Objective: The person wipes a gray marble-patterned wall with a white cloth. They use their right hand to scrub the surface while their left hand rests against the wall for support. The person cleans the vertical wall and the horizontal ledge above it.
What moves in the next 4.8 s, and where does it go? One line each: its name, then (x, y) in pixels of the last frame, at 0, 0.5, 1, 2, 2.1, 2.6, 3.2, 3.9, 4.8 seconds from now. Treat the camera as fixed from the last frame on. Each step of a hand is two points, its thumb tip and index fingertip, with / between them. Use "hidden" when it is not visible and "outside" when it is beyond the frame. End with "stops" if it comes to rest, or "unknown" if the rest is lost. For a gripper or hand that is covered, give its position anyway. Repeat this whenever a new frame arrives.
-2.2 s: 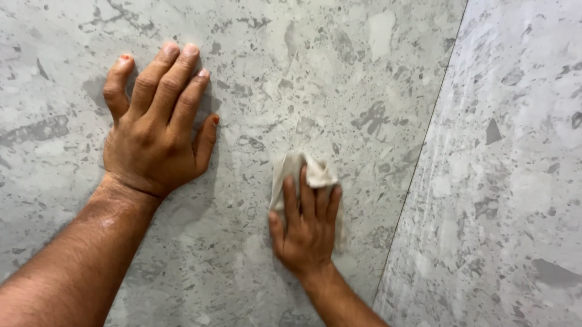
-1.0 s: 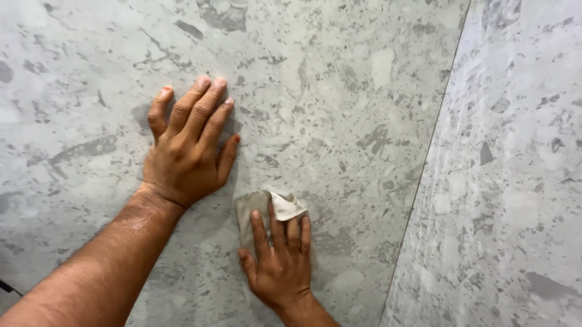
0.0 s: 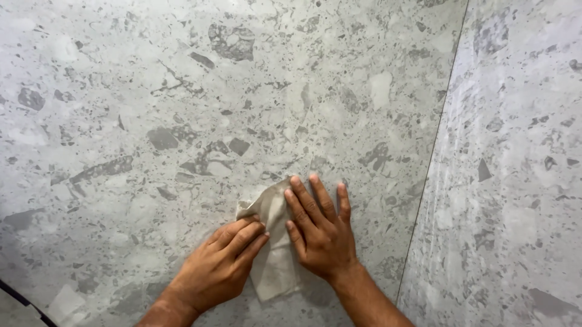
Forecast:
white cloth: (273, 238) (274, 225) (218, 218) (218, 238) (212, 223) (188, 235) (160, 229) (142, 249) (117, 230)
left hand: (248, 256)/(264, 232) (290, 243)/(278, 210) (255, 239)/(234, 194) (234, 264)/(235, 225) (232, 247)/(232, 209) (212, 260)/(204, 214) (195, 249)/(176, 203) (174, 264)/(154, 222) (155, 233)/(111, 199)
right hand: (288, 221)/(288, 190) (294, 225)/(297, 194) (287, 230)/(302, 191) stops

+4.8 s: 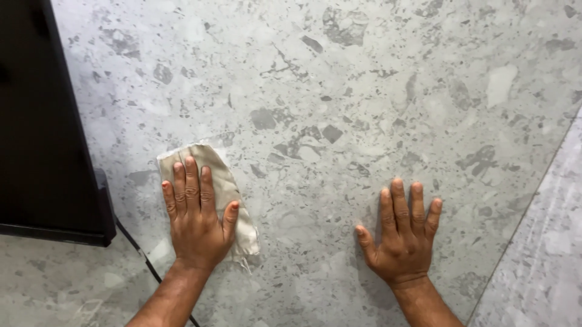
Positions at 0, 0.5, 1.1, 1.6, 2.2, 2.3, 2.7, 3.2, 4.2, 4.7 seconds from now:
white cloth: (207, 198) (172, 194) (163, 199) (193, 220) (209, 250) (216, 254) (221, 246) (219, 249) (253, 242) (250, 238)
left hand: (237, 206)/(205, 170) (192, 184)/(142, 169) (167, 184)/(117, 188) (208, 207)/(160, 197) (219, 232)/(172, 230) (233, 239)/(187, 228) (247, 251)/(225, 222) (248, 256)/(223, 226) (270, 252)/(269, 226) (271, 248)/(259, 217)

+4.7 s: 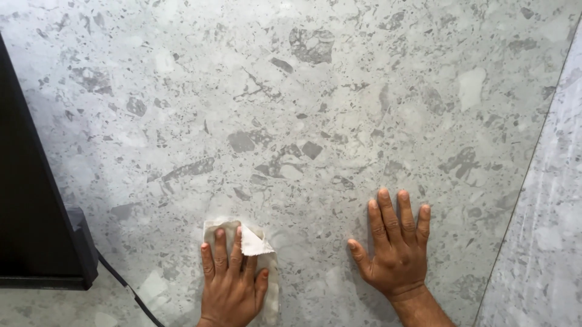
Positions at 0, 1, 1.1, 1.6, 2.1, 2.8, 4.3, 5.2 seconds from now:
white cloth: (242, 259) (255, 251) (264, 255) (256, 243) (250, 237) (266, 236) (319, 257) (327, 254)
left hand: (264, 268)/(250, 237) (284, 262)/(272, 225) (291, 267)/(282, 231) (285, 251)/(269, 214) (280, 244)/(258, 206) (292, 249)/(282, 207) (343, 279)/(344, 243) (352, 271)/(348, 233)
right hand: (350, 239)/(372, 199) (349, 239)/(372, 200) (349, 239)/(371, 199) (348, 239)/(372, 199) (348, 239)/(371, 200) (347, 240)/(370, 201) (354, 262)/(367, 227) (363, 275)/(368, 238)

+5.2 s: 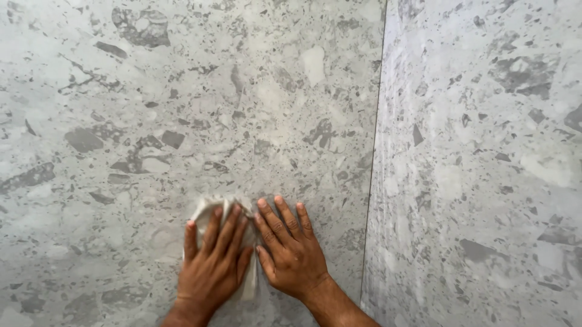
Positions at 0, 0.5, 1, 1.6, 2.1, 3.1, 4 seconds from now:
white cloth: (223, 236) (243, 231) (260, 224) (268, 226) (262, 219) (311, 238) (337, 227)
left hand: (250, 247)/(242, 212) (268, 243)/(263, 209) (283, 238)/(281, 204) (270, 248)/(277, 214) (249, 249)/(253, 215) (269, 236)/(266, 204) (269, 237)/(264, 207)
right hand: (258, 248)/(257, 213) (276, 246)/(280, 212) (299, 249)/(298, 219) (294, 243)/(287, 223) (256, 238)/(261, 214) (298, 246)/(312, 216) (315, 227)/(318, 198)

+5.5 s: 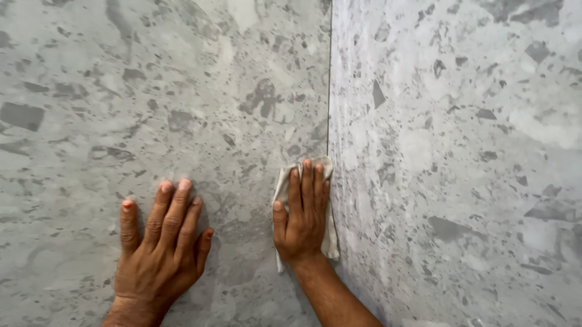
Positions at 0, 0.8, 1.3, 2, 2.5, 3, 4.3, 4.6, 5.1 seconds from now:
white cloth: (305, 204) (307, 220) (305, 214) (300, 221) (300, 217) (305, 265) (302, 200) (301, 193) (298, 187)
left hand: (207, 231)/(195, 197) (204, 226)/(193, 197) (199, 232)/(188, 196) (190, 237)/(180, 201) (188, 246)/(178, 211) (186, 250)/(173, 213) (193, 257)/(178, 218) stops
right hand: (279, 203)/(295, 171) (281, 217)/(295, 185) (278, 212)/(293, 180) (276, 223)/(287, 190) (273, 216)/(287, 181) (280, 266)/(291, 235) (272, 199)/(286, 160) (271, 191)/(285, 151) (268, 183)/(281, 143)

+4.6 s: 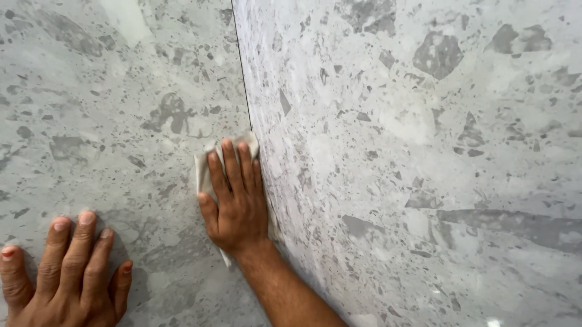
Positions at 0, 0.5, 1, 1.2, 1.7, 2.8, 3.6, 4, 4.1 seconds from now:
white cloth: (233, 191) (229, 186) (229, 170) (228, 176) (229, 171) (227, 161) (221, 119) (223, 128) (219, 103)
left hand: (121, 270)/(102, 233) (121, 272)/(103, 233) (124, 271)/(107, 234) (126, 271)/(107, 233) (126, 270)/(111, 236) (133, 269)/(114, 232) (139, 264)/(118, 228) stops
right hand: (202, 193)/(212, 153) (196, 185)/(206, 144) (192, 169)/(202, 127) (193, 176)/(202, 133) (194, 168)/(204, 124) (187, 155)/(198, 109) (182, 113)/(190, 64) (185, 116)/(191, 67) (178, 93)/(185, 41)

